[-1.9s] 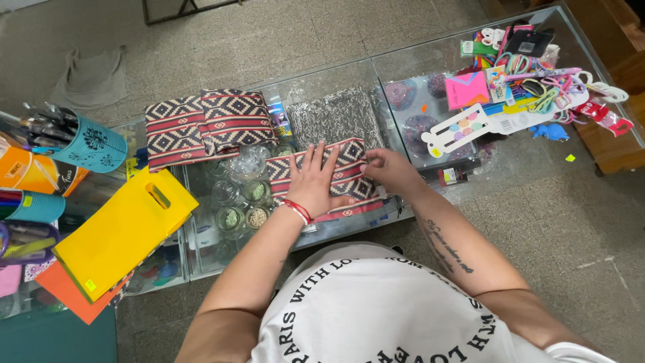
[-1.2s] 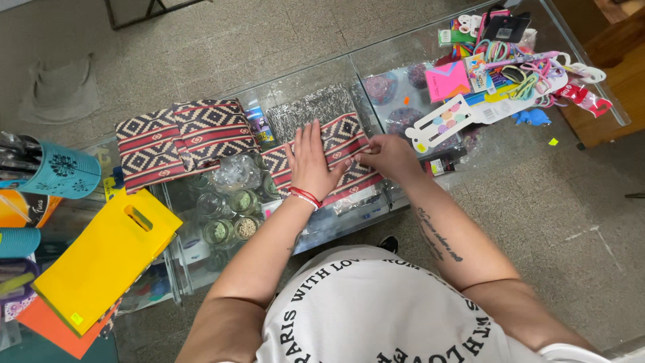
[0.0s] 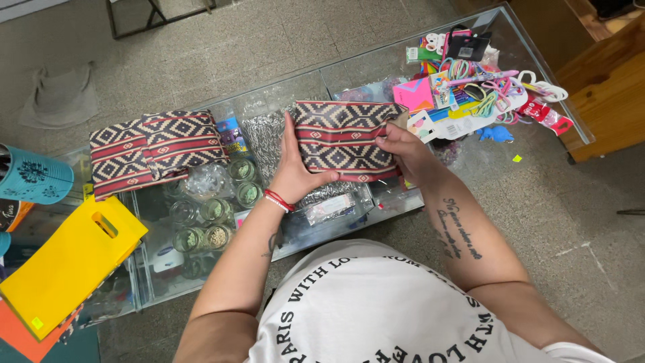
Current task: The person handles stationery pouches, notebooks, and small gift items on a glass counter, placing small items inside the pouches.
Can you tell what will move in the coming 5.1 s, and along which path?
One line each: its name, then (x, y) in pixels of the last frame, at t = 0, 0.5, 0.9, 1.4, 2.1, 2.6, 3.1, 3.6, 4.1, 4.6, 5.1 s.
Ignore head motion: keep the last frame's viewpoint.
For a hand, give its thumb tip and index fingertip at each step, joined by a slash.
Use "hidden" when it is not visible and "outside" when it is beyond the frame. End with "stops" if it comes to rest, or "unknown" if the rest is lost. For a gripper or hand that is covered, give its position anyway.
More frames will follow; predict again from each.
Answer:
red and black patterned paper pouch: (348, 141) (358, 127) (339, 130) (325, 136) (314, 131) (305, 134) (299, 135) (292, 139) (291, 162) (298, 157) (306, 157)
pink sticky note pack: (420, 94) (420, 94) (420, 94) (420, 94) (420, 94) (420, 94) (404, 85) (358, 149) (343, 160) hidden hidden
pink and purple novelty pen: (484, 78) (484, 78) (484, 78) (484, 78) (484, 78) (484, 78) (484, 78) (484, 78) (484, 78) (484, 78) (470, 76)
left hand: (342, 175)/(281, 109) (295, 144)/(304, 141) (348, 140)/(345, 128) (371, 126)/(356, 114) (354, 130)/(344, 115) (343, 129)/(335, 115) (335, 130)/(325, 109) (330, 132)/(323, 111) (335, 140)/(330, 116) (344, 144)/(343, 120) (350, 141)/(349, 116)
right hand: (376, 141)/(366, 133) (398, 126)/(379, 114) (364, 140)/(370, 131) (372, 166)/(361, 125) (380, 149)/(366, 127) (410, 117)/(401, 80) (410, 85)/(399, 71) (356, 133)/(353, 121) (331, 140)/(335, 126) (346, 155)/(337, 114) (443, 105)/(438, 93)

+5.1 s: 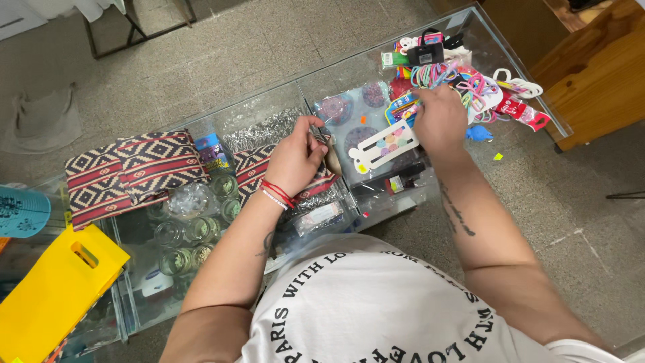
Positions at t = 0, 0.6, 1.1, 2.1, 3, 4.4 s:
red and black patterned paper pouch: (280, 171) (282, 170) (280, 172) (275, 178) (286, 169) (243, 186)
pink and purple novelty pen: (445, 77) (421, 79) (326, 149) hidden hidden hidden
bundle of pastel hair ties: (471, 98) (471, 98) (471, 98) (471, 98) (394, 101) hidden
left hand: (324, 152)/(320, 127) (320, 148)/(316, 125) (305, 152)/(300, 129) (309, 159)/(302, 136) (309, 152)/(305, 131) (296, 176)/(294, 157)
right hand: (417, 108)/(411, 96) (415, 93)/(415, 83) (332, 151)/(324, 147) (403, 126)/(399, 115) (408, 98)/(406, 88) (299, 167)/(294, 178)

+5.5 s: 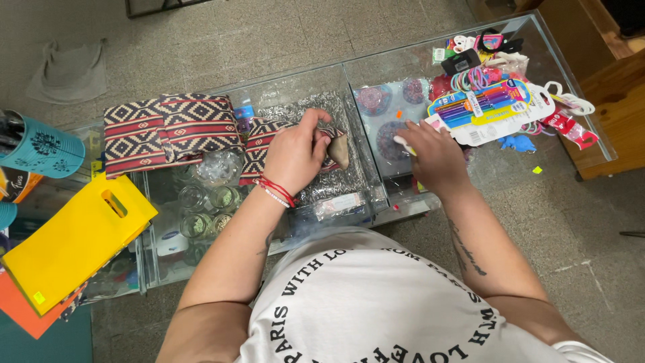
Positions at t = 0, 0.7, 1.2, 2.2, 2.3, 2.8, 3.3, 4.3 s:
red and black patterned paper pouch: (284, 148) (277, 147) (280, 153) (293, 133) (292, 138) (284, 146) (281, 149) (282, 155)
white card of pastel hair clips: (425, 131) (352, 137) (326, 144) hidden hidden hidden hidden hidden
left hand: (325, 143)/(326, 122) (324, 146)/(325, 125) (318, 140)/(311, 118) (284, 156)/(251, 100) (284, 162)/(262, 103) (263, 127)/(258, 133) (230, 124)/(238, 131) (226, 130)/(232, 133)
right hand: (420, 152)/(397, 134) (362, 127)/(366, 116) (329, 144)/(317, 149) (306, 150)/(303, 151) (304, 156)/(302, 154) (315, 142)/(319, 137) (315, 142)/(326, 132) (308, 143)/(318, 126)

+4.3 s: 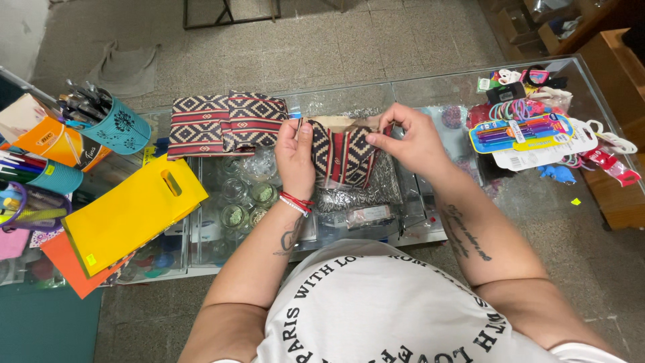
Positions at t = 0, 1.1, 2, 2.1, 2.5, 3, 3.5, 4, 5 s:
red and black patterned paper pouch: (343, 153) (350, 160) (348, 169) (349, 170) (337, 173) (302, 186) (269, 174) (242, 152) (261, 115)
left hand: (296, 125)/(300, 129) (339, 144)/(332, 122) (331, 164)/(328, 150) (327, 161)/(326, 156) (317, 153)/(314, 148) (291, 159)/(290, 152) (233, 145)/(232, 142) (203, 115)/(202, 115) (232, 118)/(233, 121)
right hand: (368, 144)/(380, 130) (378, 123)/(373, 111) (376, 149)/(377, 144) (379, 148)/(376, 145) (373, 142)/(370, 142) (303, 161)/(306, 155) (275, 126)/(276, 131) (256, 102)/(255, 102) (283, 117)/(282, 98)

